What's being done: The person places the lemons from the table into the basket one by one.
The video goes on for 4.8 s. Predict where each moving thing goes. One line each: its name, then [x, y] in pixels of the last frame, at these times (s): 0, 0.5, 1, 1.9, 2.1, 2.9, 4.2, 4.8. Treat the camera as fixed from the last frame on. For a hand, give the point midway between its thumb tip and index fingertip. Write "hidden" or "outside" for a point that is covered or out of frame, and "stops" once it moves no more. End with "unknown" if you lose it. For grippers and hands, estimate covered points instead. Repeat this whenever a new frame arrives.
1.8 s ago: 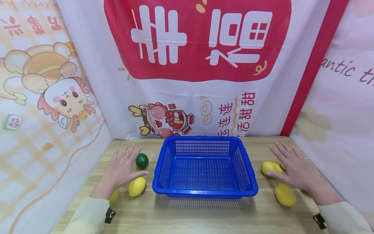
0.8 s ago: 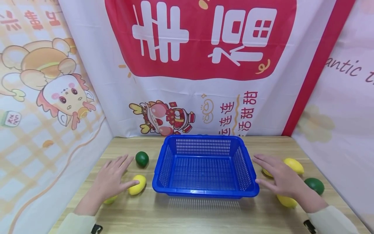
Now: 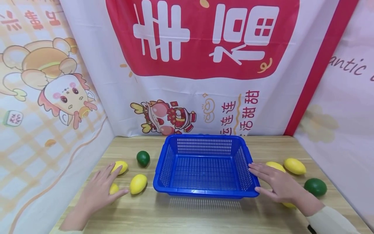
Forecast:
yellow lemon: [111, 191] [111, 191] [111, 191] [112, 193] [112, 193] [112, 192] [120, 175] [123, 168]
left hand: [123, 178] [117, 182] [117, 187] [116, 189] [116, 190] [115, 189] [120, 172] [124, 166]

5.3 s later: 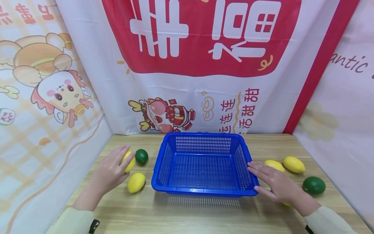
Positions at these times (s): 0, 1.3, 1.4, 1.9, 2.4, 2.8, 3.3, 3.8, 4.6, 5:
yellow lemon: [127, 161] [165, 157] [168, 156] [179, 158] [184, 159] [185, 160] [185, 163] stops
left hand: [130, 161] [168, 158] [171, 158] [181, 159] [186, 160] [187, 161] [186, 163] [186, 163] [179, 161] [173, 158]

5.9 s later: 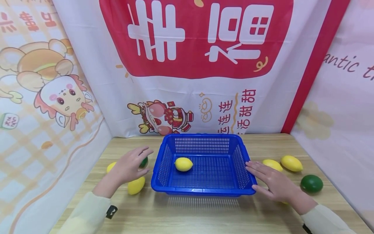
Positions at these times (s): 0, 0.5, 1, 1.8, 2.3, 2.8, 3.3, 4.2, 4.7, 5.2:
yellow lemon: [136, 185] [136, 185] [136, 185] [138, 183] [139, 182] [140, 182] [138, 176] [139, 159] [141, 155] [149, 150]
left hand: [150, 160] [144, 167] [142, 174] [141, 178] [140, 180] [141, 181] [140, 173] [139, 156] [141, 152] [151, 149]

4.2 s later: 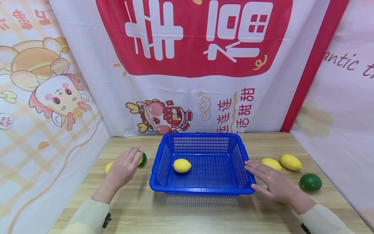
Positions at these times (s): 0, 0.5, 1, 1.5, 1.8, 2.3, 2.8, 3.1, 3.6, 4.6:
yellow lemon: [137, 159] [139, 155] [147, 150] [163, 146] [169, 145] [175, 144] [178, 146] [177, 147] [177, 150] [179, 157]
left hand: [137, 156] [140, 152] [150, 148] [165, 145] [170, 144] [176, 145] [179, 148] [179, 149] [178, 151] [174, 149]

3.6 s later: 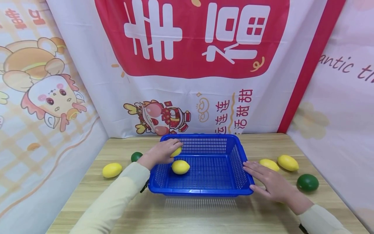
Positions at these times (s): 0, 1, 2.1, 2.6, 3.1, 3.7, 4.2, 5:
yellow lemon: [175, 151] [177, 158] stops
left hand: [177, 152] [173, 150] [155, 144] [147, 149] [143, 155] [142, 159] stops

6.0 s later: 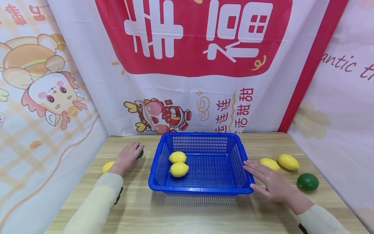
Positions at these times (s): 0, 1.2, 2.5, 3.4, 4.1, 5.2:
dark green lime: [138, 152] [142, 143] [166, 140] [185, 150] [186, 155] [202, 157]
left hand: [138, 151] [143, 141] [167, 139] [187, 150] [187, 157] [182, 158]

